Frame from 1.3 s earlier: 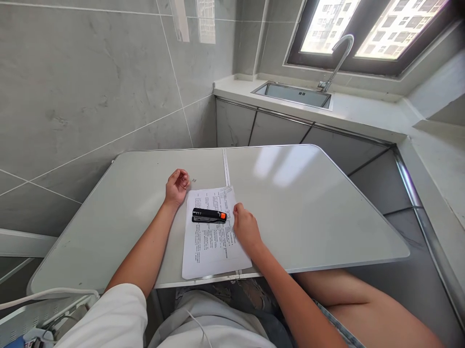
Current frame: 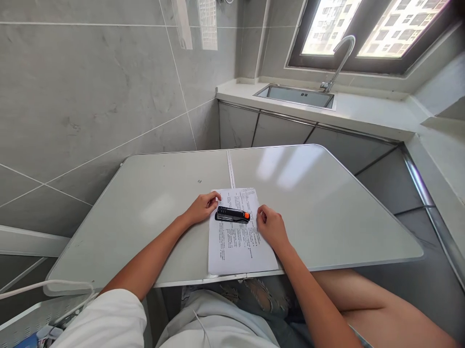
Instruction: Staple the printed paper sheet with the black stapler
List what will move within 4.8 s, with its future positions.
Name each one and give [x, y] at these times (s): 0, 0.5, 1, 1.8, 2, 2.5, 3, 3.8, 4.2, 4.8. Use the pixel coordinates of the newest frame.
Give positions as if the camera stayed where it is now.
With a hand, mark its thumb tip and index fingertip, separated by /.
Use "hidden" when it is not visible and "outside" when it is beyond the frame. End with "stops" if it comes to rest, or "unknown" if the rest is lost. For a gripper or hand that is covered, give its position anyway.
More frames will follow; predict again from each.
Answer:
black stapler with orange button: [232, 215] [232, 215] [232, 213] [232, 213] [232, 213] [233, 214] [237, 213] [235, 206] stops
left hand: [216, 203]/[219, 203] [213, 206]/[224, 206] [214, 205]/[223, 205] [215, 206]/[224, 205] [215, 206]/[224, 205] [219, 203]/[224, 205] [220, 204]/[224, 207] [225, 214]/[218, 207] stops
right hand: [261, 216]/[258, 217] [260, 217]/[258, 218] [248, 218]/[250, 216] [245, 221]/[244, 212] [244, 222]/[244, 213] [246, 220]/[242, 211] [251, 218]/[249, 207] [245, 211]/[246, 206] [244, 209]/[247, 208] [238, 209]/[236, 201]

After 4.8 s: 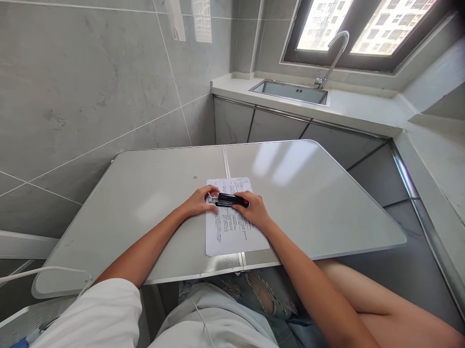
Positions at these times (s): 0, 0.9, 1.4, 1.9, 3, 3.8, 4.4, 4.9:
black stapler with orange button: [232, 200] [238, 190] [245, 191] [238, 197] [239, 207] stops
small strip of metal staples: [195, 177] [195, 177] [195, 177] [195, 177] [195, 177] [259, 175] stops
left hand: [220, 209]/[219, 194] [198, 180]/[206, 179] [224, 216]/[224, 212] [223, 202]/[223, 201] [216, 192]/[215, 190] [197, 186]/[198, 177] [197, 185]/[203, 186] [207, 190]/[211, 191]
right hand: [235, 204]/[233, 196] [242, 195]/[241, 192] [244, 196]/[250, 193] [239, 203]/[244, 199] [211, 196]/[205, 203] [261, 175]/[259, 176] [278, 191]/[274, 190] [274, 186]/[272, 189]

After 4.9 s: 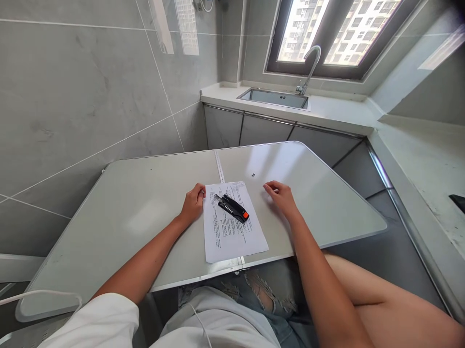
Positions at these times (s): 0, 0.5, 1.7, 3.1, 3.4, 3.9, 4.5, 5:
black stapler with orange button: [233, 208] [233, 206] [233, 201] [238, 201] [240, 206] [232, 212] [264, 182] [263, 193]
left hand: [202, 193]/[206, 194] [212, 195]/[216, 199] [220, 202]/[219, 199] [218, 203]/[219, 200] [218, 207]/[221, 202] [220, 214]/[219, 206] [217, 200]/[215, 189] [215, 200]/[217, 190]
right hand: [266, 186]/[264, 189] [230, 216]/[230, 197] [236, 204]/[230, 197] [238, 205]/[238, 195] [237, 210]/[237, 200] [231, 217]/[229, 208] [264, 185]/[262, 177] [261, 196]/[258, 187]

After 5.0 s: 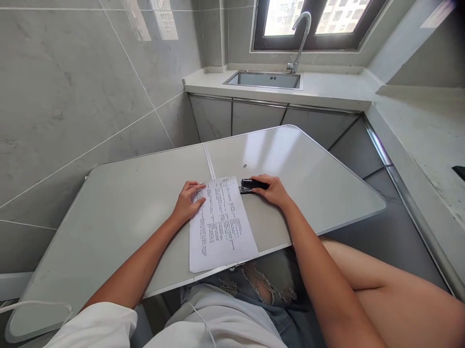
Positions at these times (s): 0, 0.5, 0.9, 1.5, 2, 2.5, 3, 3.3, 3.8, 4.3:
black stapler with orange button: [254, 186] [252, 186] [249, 185] [246, 185] [246, 185] [244, 186] [242, 187] [245, 184] [255, 174] [212, 210]
left hand: [205, 198]/[207, 187] [207, 198]/[208, 186] [210, 201]/[214, 197] [209, 201]/[213, 197] [209, 202]/[213, 196] [209, 202]/[213, 197] [208, 202]/[212, 197] [208, 202]/[213, 197] [208, 203]/[211, 199] [182, 183]/[186, 190]
right hand: [252, 189]/[249, 180] [250, 191]/[246, 182] [248, 188]/[240, 181] [248, 187]/[237, 182] [248, 187]/[237, 183] [248, 186]/[236, 183] [246, 189]/[234, 187] [249, 189]/[237, 178] [259, 179]/[257, 164] [218, 217]/[210, 211]

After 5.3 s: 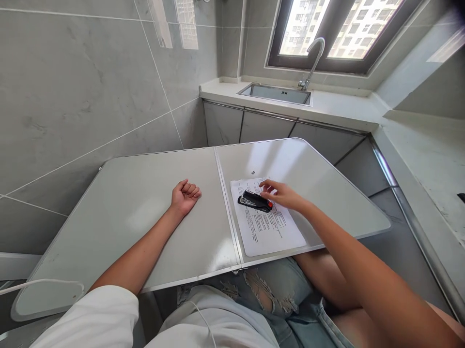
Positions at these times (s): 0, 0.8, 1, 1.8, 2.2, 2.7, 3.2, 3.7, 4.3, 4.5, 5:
black stapler with orange button: [255, 201] [255, 201] [255, 201] [255, 201] [255, 201] [255, 201] [251, 202] [248, 214] [183, 222] [180, 219] [183, 222]
printed paper sheet: [264, 216] [263, 215] [263, 215] [263, 215] [263, 215] [263, 215] [258, 216] [256, 226] [199, 239] [193, 238] [191, 238]
left hand: [189, 179]/[181, 193] [190, 180]/[184, 192] [191, 180]/[184, 193] [190, 183]/[184, 192] [191, 183]/[184, 192] [192, 186]/[184, 192] [178, 179]/[170, 188] [148, 177]/[146, 183] [152, 177]/[149, 182] stops
right hand: [261, 194]/[260, 190] [288, 188]/[292, 196] [286, 189]/[292, 197] [286, 189]/[291, 197] [286, 189]/[292, 197] [285, 189]/[291, 197] [254, 211]/[246, 197] [250, 222]/[240, 211] [187, 231]/[177, 217] [182, 227]/[172, 215] [206, 200]/[204, 193]

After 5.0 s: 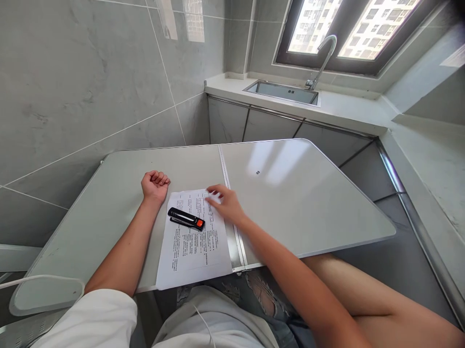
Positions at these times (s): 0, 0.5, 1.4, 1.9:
right hand: [211, 199]/[209, 191] [257, 173]/[258, 164] [227, 170]/[228, 175] [319, 187]/[320, 191]

